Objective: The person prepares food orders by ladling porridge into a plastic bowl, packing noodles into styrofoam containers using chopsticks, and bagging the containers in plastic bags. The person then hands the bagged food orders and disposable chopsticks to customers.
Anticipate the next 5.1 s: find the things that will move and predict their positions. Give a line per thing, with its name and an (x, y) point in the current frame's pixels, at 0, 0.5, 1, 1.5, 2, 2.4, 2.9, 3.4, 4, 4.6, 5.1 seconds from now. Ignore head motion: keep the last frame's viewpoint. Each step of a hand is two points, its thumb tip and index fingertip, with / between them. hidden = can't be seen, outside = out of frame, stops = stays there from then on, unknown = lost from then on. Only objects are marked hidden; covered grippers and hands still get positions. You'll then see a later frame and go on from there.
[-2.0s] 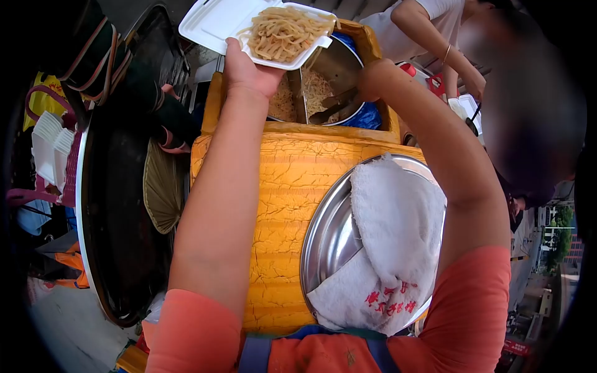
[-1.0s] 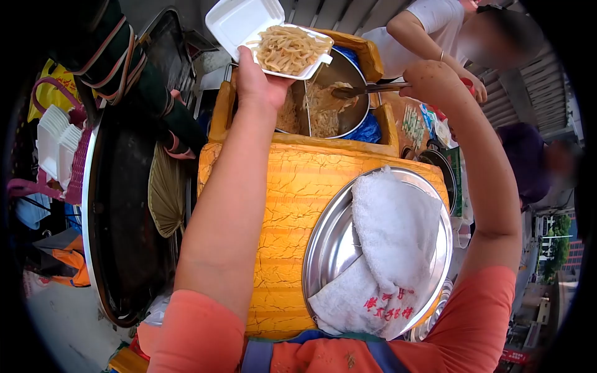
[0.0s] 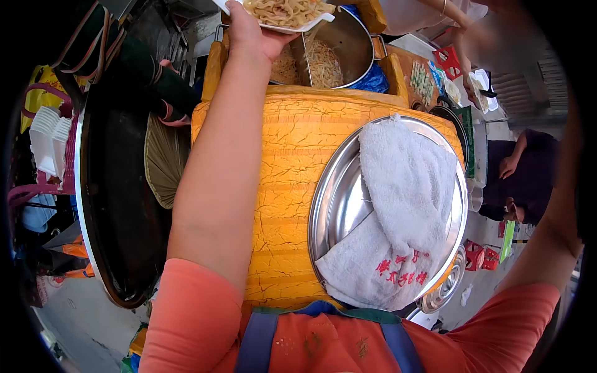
white styrofoam clamshell container: (278, 14) outside outside outside outside outside outside outside outside outside outside
metal tongs with red end: outside (423, 19) outside (429, 27) outside (342, 61) (391, 25) outside (339, 58) (339, 20) (300, 52)
left hand: (230, 2)/outside outside outside outside outside outside outside outside (206, 1)/outside outside outside
right hand: outside/(494, 3) (465, 45)/(475, 42) outside (484, 66)/(496, 62) (493, 30)/(495, 19) (370, 55)/(369, 50) (435, 39)/(434, 34) outside (394, 57)/(376, 46) (376, 32)/(361, 16) (360, 65)/(359, 49)

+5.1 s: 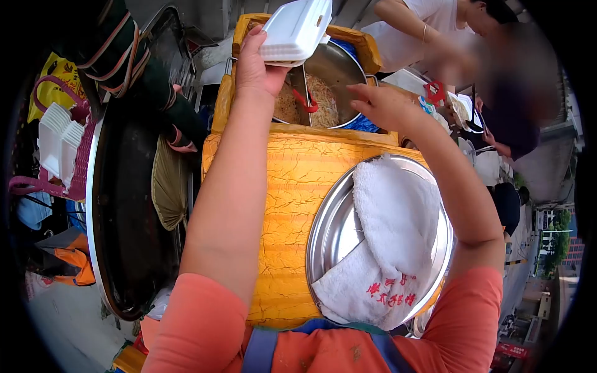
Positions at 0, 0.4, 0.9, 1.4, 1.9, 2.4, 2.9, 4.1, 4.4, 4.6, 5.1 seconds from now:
white styrofoam clamshell container: (296, 32) (289, 32) (282, 26) (318, 51) (394, 102) (415, 207) (372, 265) stops
white styrofoam clamshell container: hidden (472, 105) (472, 105) (472, 105) (472, 105) (472, 105) (344, 190) (347, 175) stops
round stainless steel pot lid: (378, 242) (380, 244) (340, 107) (307, 81) stops
white towel with red characters: (387, 244) (388, 247) (324, 77) (296, 65) stops
clear plastic carrier bag: hidden hidden hidden hidden hidden hidden (146, 341) (145, 275) (279, 340) (311, 348) (354, 319)
left hand: (265, 34)/(261, 26) (260, 37)/(256, 26) (253, 35)/(248, 25) (284, 39)/(297, 34) (360, 40)/(385, 69) (412, 241)/(414, 226) (158, 363)/(151, 355) (172, 362)/(177, 337) outside outside outside
right hand: (355, 109)/(355, 93) (405, 276)/(397, 248) (340, 78)/(337, 57) (327, 47)/(322, 49) (417, 95)/(393, 96) (429, 219)/(417, 206) (416, 258)/(413, 196) outside/(172, 371) outside outside (389, 364)/(383, 357)

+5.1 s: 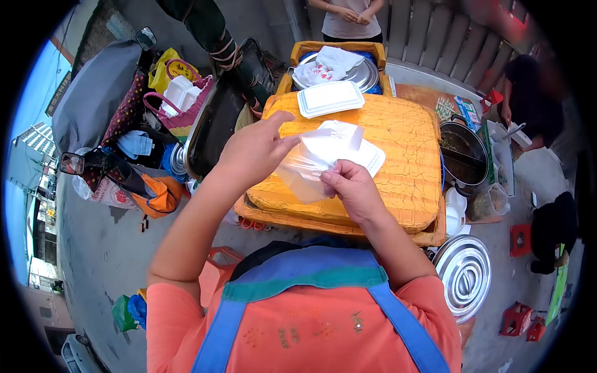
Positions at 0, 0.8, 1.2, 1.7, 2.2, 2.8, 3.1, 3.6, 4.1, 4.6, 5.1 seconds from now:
white styrofoam clamshell container: (359, 151) (359, 151) (359, 151) (359, 151) (354, 149) (253, 173) (244, 176) (274, 174) (310, 170) stops
white styrofoam clamshell container: (330, 99) (330, 99) (330, 99) (330, 99) (330, 99) (330, 99) (330, 99) (330, 99) (326, 98) (322, 94) (284, 134)
clear plastic carrier bag: (317, 163) (244, 193) (240, 243) (266, 188) (261, 150) (226, 155) (216, 151) (286, 166) (318, 166) (307, 159) (301, 164)
left hand: (288, 140)/(282, 130) (180, 156)/(181, 161) (208, 219)/(210, 212) (172, 168)/(215, 153) (211, 149)/(223, 144) (196, 161)/(217, 154) (181, 178)/(204, 156) (230, 169)/(247, 148) (276, 147)/(274, 143) (257, 125)/(262, 126) (260, 137)/(273, 118)
right hand: (323, 177)/(321, 174) (313, 208)/(311, 179) (215, 291)/(225, 283) (310, 217)/(315, 180) (361, 146)/(379, 149) (250, 159)/(271, 152) (291, 156)/(274, 159) (308, 140)/(302, 132) (343, 91)/(356, 98) (355, 85)/(357, 91) (322, 135)/(339, 139)

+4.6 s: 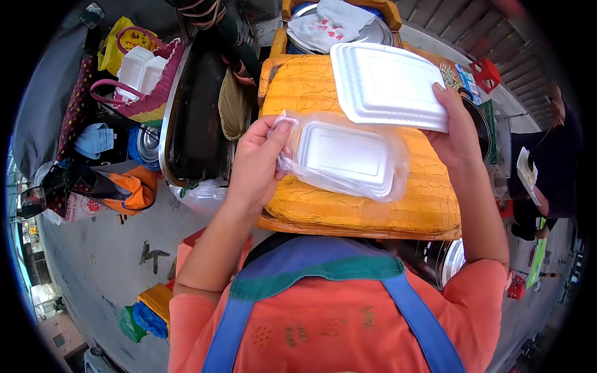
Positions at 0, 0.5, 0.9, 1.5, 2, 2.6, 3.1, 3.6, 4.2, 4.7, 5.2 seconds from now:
white styrofoam clamshell container: (343, 159) (343, 159) (343, 159) (345, 197) hidden hidden (397, 269) hidden hidden hidden hidden
white styrofoam clamshell container: (390, 87) (346, 154) (349, 169) (379, 194) (429, 267) (418, 331) (413, 238) (381, 144) stops
clear plastic carrier bag: (340, 157) (341, 168) (351, 142) (354, 148) (416, 224) (408, 310) (424, 220) (391, 139) stops
stack of empty styrofoam containers: (141, 74) (141, 74) (141, 74) (141, 74) (141, 74) (141, 74) (141, 74) (141, 74) (138, 76) (140, 29) (153, 29)
left hand: (285, 126)/(292, 125) (307, 157)/(319, 119) (296, 130)/(301, 104) (254, 88)/(288, 56) (421, 338)/(456, 181) outside/(472, 327) (535, 322)/(534, 248) (241, 259)/(255, 205) (92, 122)/(94, 118) (161, 84)/(170, 73) (167, 83)/(173, 74)
right hand: (434, 85)/(420, 83) (388, 149)/(394, 143) (414, 157)/(421, 154) (458, 198)/(464, 184) (441, 324)/(487, 270) outside/(437, 364) (381, 315)/(390, 304) (312, 277)/(307, 260) (149, 74)/(155, 55) (143, 39)/(145, 31) (151, 35)/(154, 26)

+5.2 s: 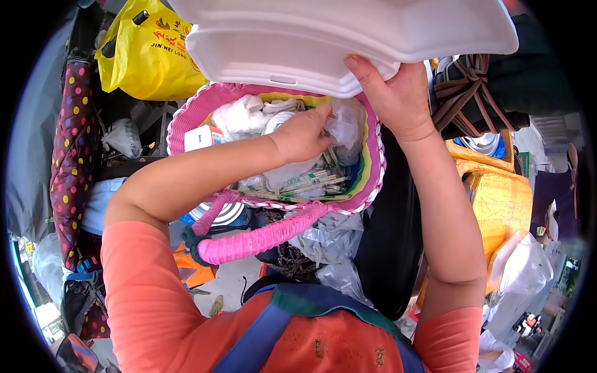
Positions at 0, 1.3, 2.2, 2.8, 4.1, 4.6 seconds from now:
white styrofoam clamshell container: hidden hidden hidden hidden (511, 308) (507, 292)
white styrofoam clamshell container: (521, 266) (521, 266) (521, 266) (521, 266) (522, 287) (517, 279)
clear plastic carrier bag: (524, 266) (524, 266) (524, 266) (524, 266) (523, 286) (522, 278)
stack of empty styrofoam containers: (345, 42) (307, 55) (331, 177) stops
bunch of wrapped disposable chopsticks: hidden hidden (463, 344) (496, 334) (529, 294) (526, 281)
single wrapped pair of chopsticks: hidden hidden (447, 307) (466, 297) (494, 211) (494, 211)
left hand: (320, 156)/(323, 137) (258, 184)/(259, 174) (461, 343)/(462, 338) (478, 326)/(476, 323) (543, 287)/(559, 277) (545, 276)/(547, 274)
right hand: (346, 60)/(356, 38) (333, 107)/(345, 48) (469, 343)/(467, 334) (513, 336)/(512, 331) (551, 285)/(559, 273) (450, 333)/(454, 327)

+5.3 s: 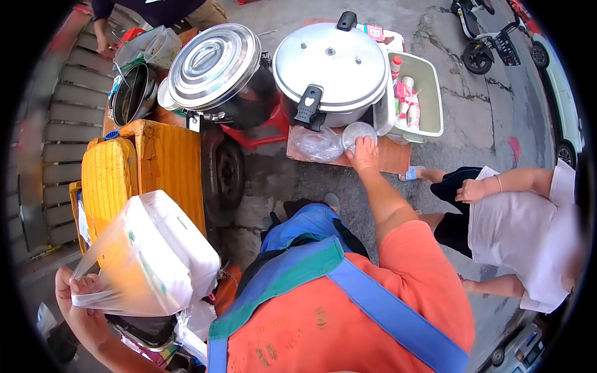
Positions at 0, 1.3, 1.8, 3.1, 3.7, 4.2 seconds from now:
white styrofoam clamshell container: (160, 252) (431, 196) (440, 194) hidden hidden hidden
clear plastic carrier bag: (149, 256) (432, 194) (441, 194) hidden hidden hidden
bunch of wrapped disposable chopsticks: (135, 247) (427, 198) hidden hidden hidden hidden
bagged round plastic bowl: (359, 139) (504, 294) (496, 269) hidden hidden hidden
left hand: (69, 276)/(76, 289) (457, 181)/(458, 171) (482, 194)/(476, 184) unknown
right hand: (352, 151)/(358, 143) (505, 264)/(500, 266) (504, 260)/(500, 263) (375, 213)/(381, 206) (323, 53)/(338, 54) (333, 55)/(341, 59)

